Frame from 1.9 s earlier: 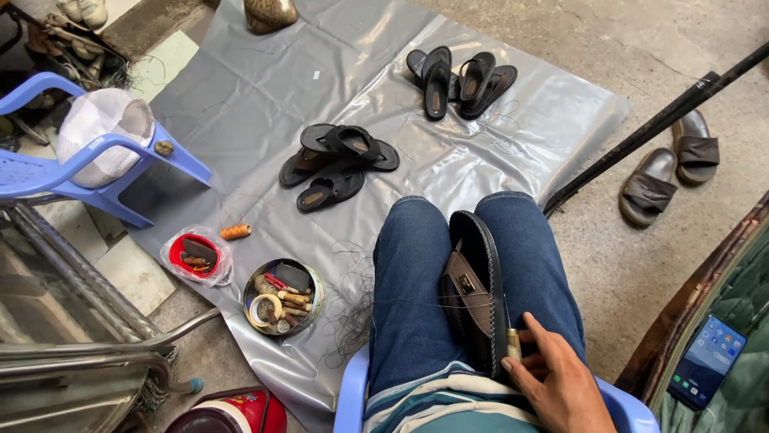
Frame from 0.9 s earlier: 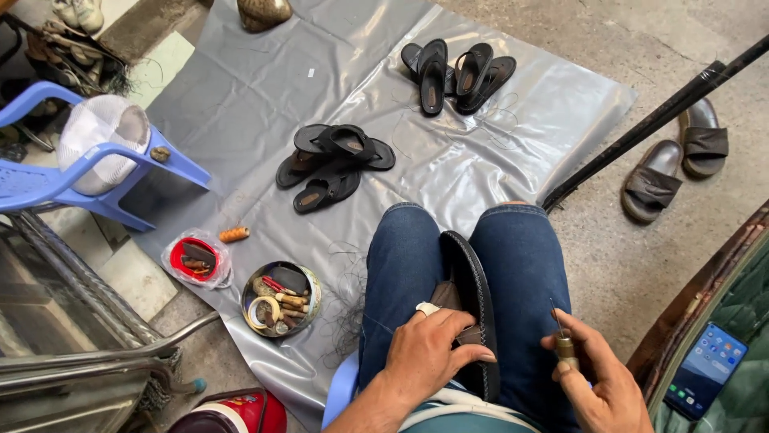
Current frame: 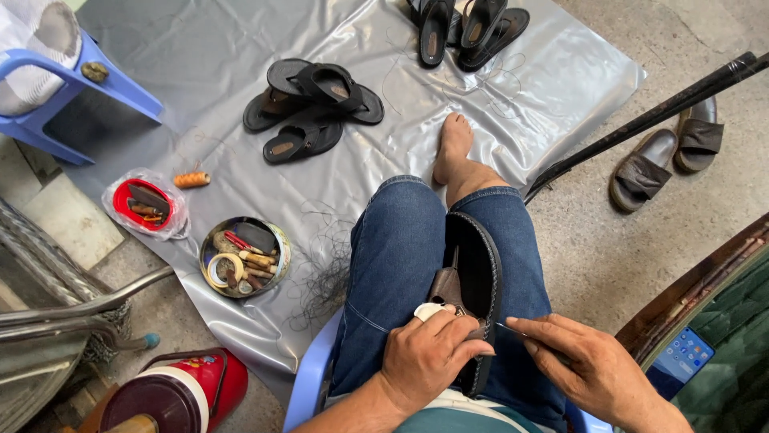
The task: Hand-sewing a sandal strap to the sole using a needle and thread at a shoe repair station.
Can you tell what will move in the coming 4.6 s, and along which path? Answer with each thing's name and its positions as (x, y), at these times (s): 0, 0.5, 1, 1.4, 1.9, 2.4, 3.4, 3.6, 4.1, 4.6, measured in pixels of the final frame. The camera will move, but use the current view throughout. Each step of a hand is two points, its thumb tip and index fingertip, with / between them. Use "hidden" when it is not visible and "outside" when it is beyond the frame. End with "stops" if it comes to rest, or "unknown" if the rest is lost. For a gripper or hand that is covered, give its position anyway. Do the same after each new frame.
black sandal with brown strap: (471, 301) (470, 298) (471, 299) (472, 298) (473, 298) (472, 298) (474, 294) (473, 293) (464, 295) (469, 282)
wooden-handled sewing awl: (535, 340) (531, 334) (529, 332) (527, 326) (528, 329) (526, 327) (517, 324) (516, 322) (504, 324) hidden
left hand: (495, 350)/(473, 326) (492, 340)/(476, 320) (493, 339)/(481, 321) (495, 336)/(482, 318) (496, 337)/(483, 319) (496, 337)/(483, 319) (501, 327)/(483, 319) (501, 324)/(483, 315) (476, 329)/(469, 325) (503, 324)/(504, 326)
right hand: (529, 348)/(504, 323) (524, 346)/(502, 319) (521, 345)/(501, 315) (524, 335)/(500, 311) (524, 341)/(500, 312) (529, 334)/(500, 309) (519, 329)/(499, 309) (516, 326)/(497, 308) (503, 334)/(487, 310) (505, 335)/(489, 315)

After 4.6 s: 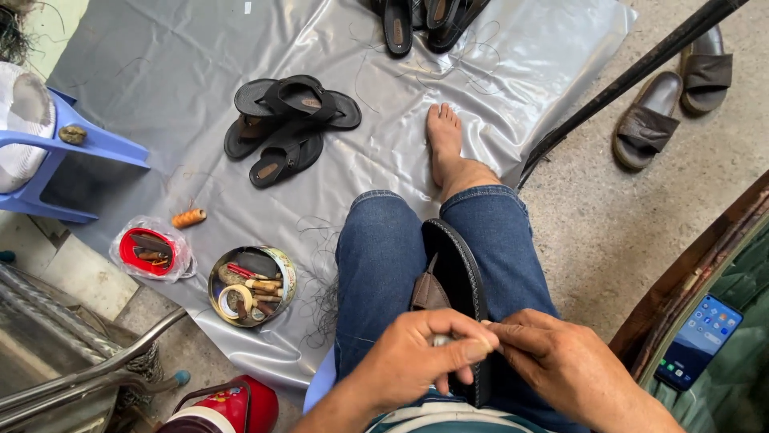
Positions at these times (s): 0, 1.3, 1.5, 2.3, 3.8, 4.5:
black sandal with brown strap: (457, 295) (456, 313) (454, 312) (451, 310) (456, 314) (451, 316)
wooden-handled sewing awl: hidden (543, 345) (538, 341) hidden (532, 332) (557, 318)
thin sewing thread: hidden (491, 333) (488, 332) (514, 319) (479, 327) (402, 305)
left hand: (486, 348)/(489, 348) (437, 348)/(435, 320) (437, 359)/(437, 327) (428, 345)/(432, 346) (450, 344)/(466, 325) (203, 317)/(179, 298)
right hand: (499, 349)/(481, 328) (507, 348)/(507, 349) (508, 346)/(493, 344) (720, 246)/(672, 232) (498, 333)/(490, 333) (555, 331)/(529, 293)

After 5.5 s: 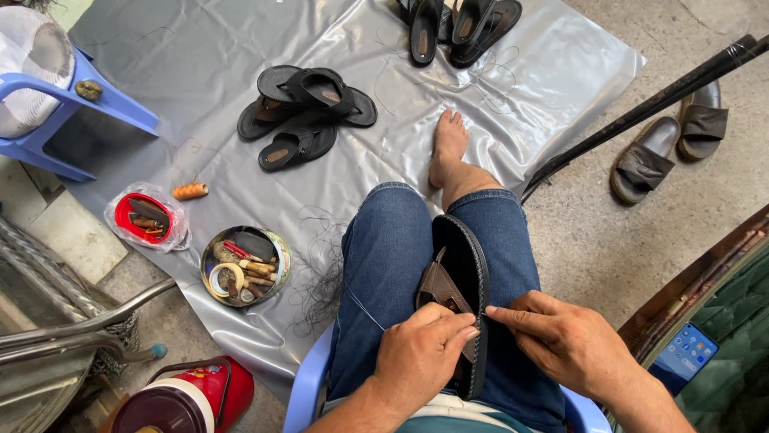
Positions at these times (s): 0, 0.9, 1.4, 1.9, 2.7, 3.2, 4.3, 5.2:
wooden-handled sewing awl: (509, 325) (503, 323) (495, 323) hidden hidden hidden hidden (559, 335)
thin sewing thread: (370, 315) (368, 315) (364, 309) (369, 299) (459, 324) (452, 330) hidden (499, 321)
left hand: (474, 332)/(473, 317) (475, 328)/(476, 317) (462, 329)/(457, 327) (478, 332)/(466, 318) (456, 334)/(447, 327) (427, 361)/(428, 330) (465, 320)/(480, 312) (462, 316)/(469, 300)
right hand: (516, 335)/(485, 309) (507, 327)/(485, 310) (497, 331)/(479, 312) (497, 330)/(480, 310) (499, 331)/(483, 312) (498, 330)/(482, 312) (498, 331)/(481, 310) (551, 341)/(529, 305)

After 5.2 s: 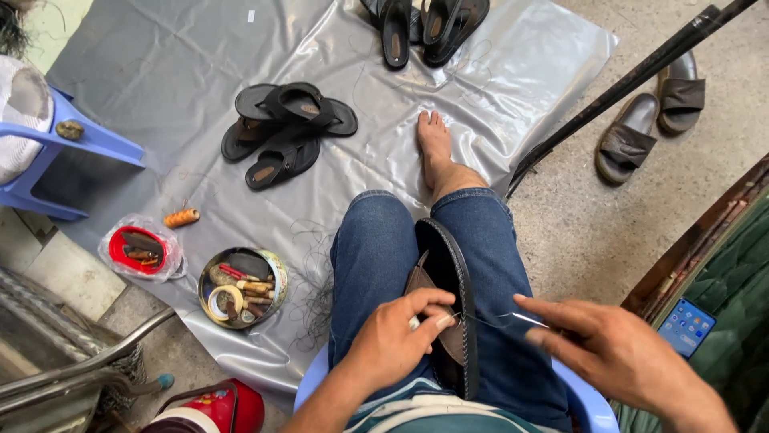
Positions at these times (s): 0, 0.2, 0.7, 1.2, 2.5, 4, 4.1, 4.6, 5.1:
wooden-handled sewing awl: (547, 327) (537, 319) (486, 338) hidden (513, 316) (493, 316) stops
thin sewing thread: (487, 319) (475, 318) (492, 308) (510, 298) (467, 316) (353, 313) stops
left hand: (448, 318)/(456, 301) (439, 340)/(433, 311) (449, 351)/(443, 318) (415, 333)/(417, 330) (443, 320)/(455, 304) (460, 327)/(457, 313) (461, 327)/(458, 314) (470, 323)/(470, 311) (459, 322)/(461, 313)
right hand: (539, 334)/(515, 300) (501, 321)/(499, 323) (462, 338)/(448, 324) (684, 235)/(672, 220) (482, 315)/(474, 312) (499, 323)/(469, 306) (500, 323)/(470, 305) (506, 320)/(480, 302) (495, 316)/(468, 302)

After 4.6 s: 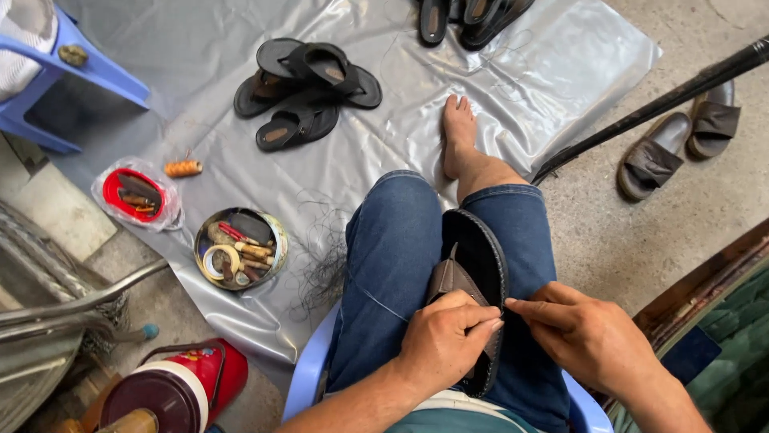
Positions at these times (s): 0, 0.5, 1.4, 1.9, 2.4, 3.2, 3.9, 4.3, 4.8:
wooden-handled sewing awl: (522, 319) (520, 318) (516, 316) (513, 316) (568, 338) (510, 329) (566, 325) (534, 316) (539, 322)
thin sewing thread: (379, 303) (376, 299) hidden hidden (506, 307) (503, 307) (500, 308) (504, 308) (494, 313)
left hand: (497, 324)/(499, 311) (487, 321)/(491, 313) (488, 330)/(498, 325) (471, 311)/(472, 299) (479, 312)/(477, 296) (470, 319)/(468, 291) (434, 329)/(431, 331) (423, 359)/(430, 376) (487, 321)/(478, 297)
right hand: (532, 326)/(507, 303) (524, 320)/(499, 302) (507, 329)/(489, 308) (508, 328)/(493, 305) (548, 348)/(528, 305) (485, 324)/(471, 310) (548, 312)/(547, 277) (506, 311)/(502, 309) (510, 316)/(501, 311)

